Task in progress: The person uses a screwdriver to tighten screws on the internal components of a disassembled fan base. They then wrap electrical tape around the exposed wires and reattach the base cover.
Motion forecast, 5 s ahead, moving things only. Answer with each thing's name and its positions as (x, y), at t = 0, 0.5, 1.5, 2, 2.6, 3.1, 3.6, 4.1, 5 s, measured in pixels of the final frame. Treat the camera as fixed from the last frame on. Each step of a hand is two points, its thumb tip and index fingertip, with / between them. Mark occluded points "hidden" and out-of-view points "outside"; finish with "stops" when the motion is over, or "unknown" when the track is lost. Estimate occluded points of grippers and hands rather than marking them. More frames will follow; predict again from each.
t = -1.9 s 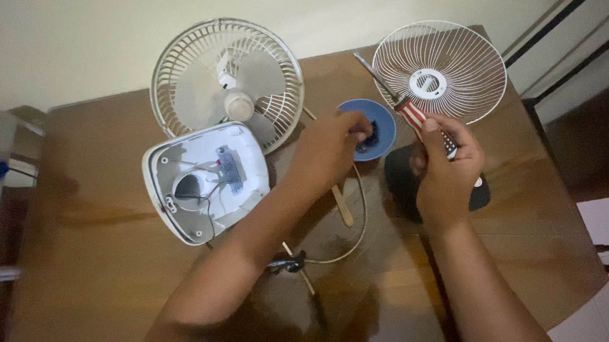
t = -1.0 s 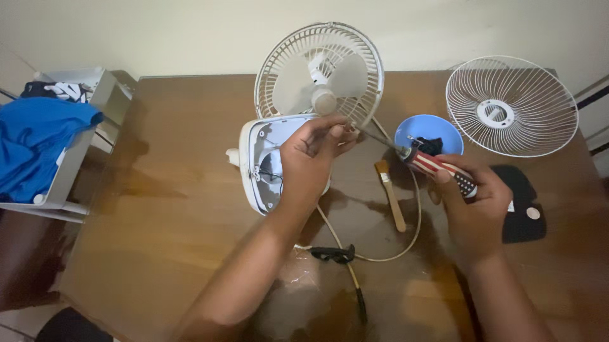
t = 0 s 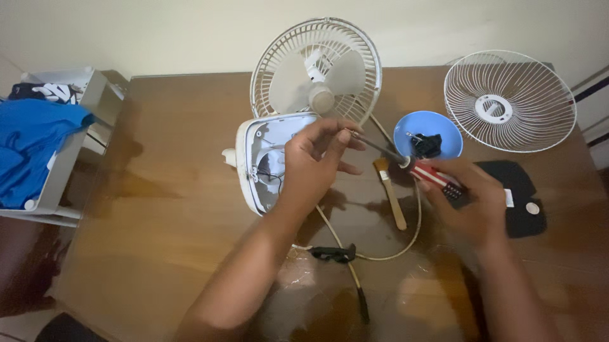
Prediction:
screwdriver with American flag handle: (417, 167) (403, 168) (400, 170) (404, 170) (382, 187) (371, 192) stops
small metal screw: (350, 133) (341, 123) (341, 125) (340, 129) (317, 170) (311, 179) stops
left hand: (348, 134)/(355, 129) (340, 130)/(352, 124) (338, 131)/(343, 127) (314, 141)/(313, 134) (264, 154)/(265, 126) (273, 157)/(275, 129) (276, 159)/(278, 132) stops
right hand: (422, 182)/(428, 161) (408, 186)/(413, 166) (406, 187)/(409, 169) (411, 189)/(413, 167) (396, 204)/(394, 181) (387, 209)/(388, 187) stops

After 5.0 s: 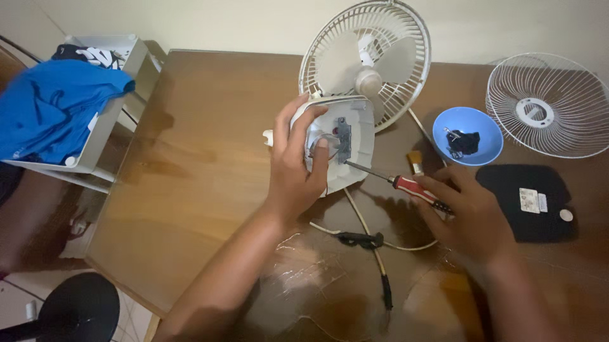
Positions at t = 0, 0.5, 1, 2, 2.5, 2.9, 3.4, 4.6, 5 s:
screwdriver with American flag handle: (402, 183) (402, 184) (402, 182) (407, 181) (416, 138) (393, 132) (393, 135) (414, 131) (429, 129)
left hand: (321, 140)/(323, 110) (321, 140)/(323, 112) (321, 139)/(323, 109) (321, 140)/(323, 112) (322, 143)/(323, 115) (322, 145)/(322, 116) (321, 146)/(321, 116) (308, 144)/(320, 114) (306, 133)/(313, 106)
right hand: (417, 202)/(420, 178) (418, 202)/(420, 177) (418, 200)/(419, 177) (425, 194)/(434, 178) (427, 128)/(464, 102) (393, 123)/(417, 91) (397, 124)/(420, 94) (429, 113)/(460, 95) (459, 110)/(487, 92)

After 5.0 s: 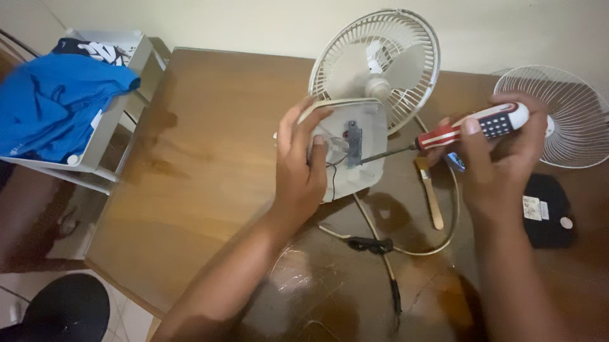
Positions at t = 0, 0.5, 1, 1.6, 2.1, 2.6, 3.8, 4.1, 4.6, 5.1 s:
screwdriver with American flag handle: (438, 138) (484, 126) (469, 135) (462, 136) (460, 137) (453, 138) (427, 150) (408, 153) (415, 148) (426, 145)
white desk fan with open base: (357, 113) (358, 95) (358, 95) (359, 97) (358, 97) (357, 96) (361, 115) (360, 113) (356, 107) (356, 106)
small metal screw: (358, 163) (378, 144) (372, 150) (371, 149) (371, 149) (369, 150) (344, 187) (347, 184) (344, 181) (354, 176)
left hand: (319, 138)/(327, 112) (294, 117)/(296, 86) (299, 113)/(299, 82) (303, 115)/(303, 84) (302, 114)/(302, 82) (302, 114)/(302, 83) (320, 141)/(330, 113) (315, 141)/(326, 113) (306, 136)/(313, 108) (304, 136)/(313, 107)
right hand: (467, 121)/(494, 105) (529, 115)/(570, 97) (507, 131)/(544, 112) (496, 126)/(533, 109) (494, 126)/(534, 113) (483, 128)/(519, 115) (446, 131)/(477, 111) (424, 141)/(447, 114) (435, 131)/(457, 111) (448, 130)/(473, 108)

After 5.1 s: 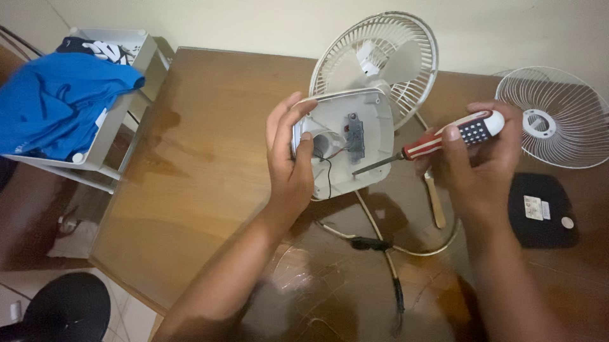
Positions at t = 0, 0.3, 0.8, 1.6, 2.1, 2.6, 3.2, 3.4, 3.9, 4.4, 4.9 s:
screwdriver with American flag handle: (425, 145) (439, 141) (456, 138) (467, 135) (463, 127) (453, 127) (459, 129) (467, 128) (458, 130) (442, 136) (440, 140)
white desk fan with open base: (357, 106) (357, 104) (353, 95) (350, 91) (346, 127) (343, 131) (340, 128) (340, 127) (346, 120) stops
small metal screw: (354, 176) (360, 163) (361, 148) (360, 141) (366, 133) (359, 135) (362, 139) (367, 137) (358, 139) (350, 146) (350, 151)
left hand: (305, 136)/(314, 107) (305, 135)/(313, 105) (288, 125)/(286, 91) (281, 122)/(284, 89) (282, 147)/(311, 110) (312, 174)/(318, 126) (321, 175)/(333, 115) (330, 176)/(312, 112) (288, 137)/(264, 106) (290, 153)/(297, 122) (333, 161)/(309, 111)
right hand: (448, 130)/(473, 109) (468, 125)/(498, 105) (489, 135)/(520, 120) (516, 136)/(531, 118) (520, 124)/(514, 114) (509, 119)/(505, 114) (520, 122)/(512, 118) (530, 121)/(518, 118) (517, 121)/(517, 115) (493, 128)/(503, 116) (488, 128)/(499, 118)

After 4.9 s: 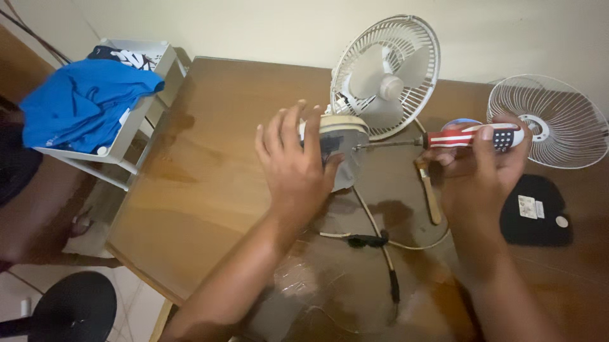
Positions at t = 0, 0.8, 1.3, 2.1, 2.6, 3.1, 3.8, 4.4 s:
screwdriver with American flag handle: (442, 140) (477, 132) (475, 79) (468, 69) (464, 72) (469, 71) (459, 73) (457, 74)
white desk fan with open base: (352, 123) (362, 116) (364, 99) (368, 95) stops
small metal screw: (356, 148) (371, 132) (369, 99) (371, 104) (369, 109) (373, 107) (368, 110) (368, 108)
left hand: (340, 158)/(318, 110) (351, 136)/(318, 98) (354, 113)/(334, 71) (344, 98)/(337, 64) (346, 99)/(339, 66) (357, 108)/(335, 69) (359, 107)/(340, 67) (364, 114)/(338, 62)
right hand: (486, 127)/(497, 118) (533, 129)/(544, 117) (518, 76)/(542, 55) (505, 46)/(527, 31) (499, 46)/(519, 38) (507, 43)/(524, 39) (492, 40)/(508, 42) (485, 43)/(509, 39)

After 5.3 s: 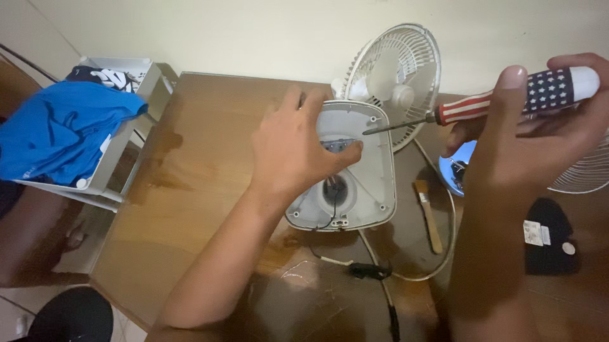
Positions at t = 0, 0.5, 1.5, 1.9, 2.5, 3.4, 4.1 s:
screwdriver with American flag handle: (471, 108) (468, 114) (458, 114) (459, 114) (459, 113) (429, 129) (412, 113)
right hand: (508, 99)/(547, 68) (502, 97)/(539, 75) (484, 85)/(531, 70) (485, 89)/(538, 73) (486, 88)/(532, 74) (427, 117)/(480, 89) (399, 117)/(419, 76)

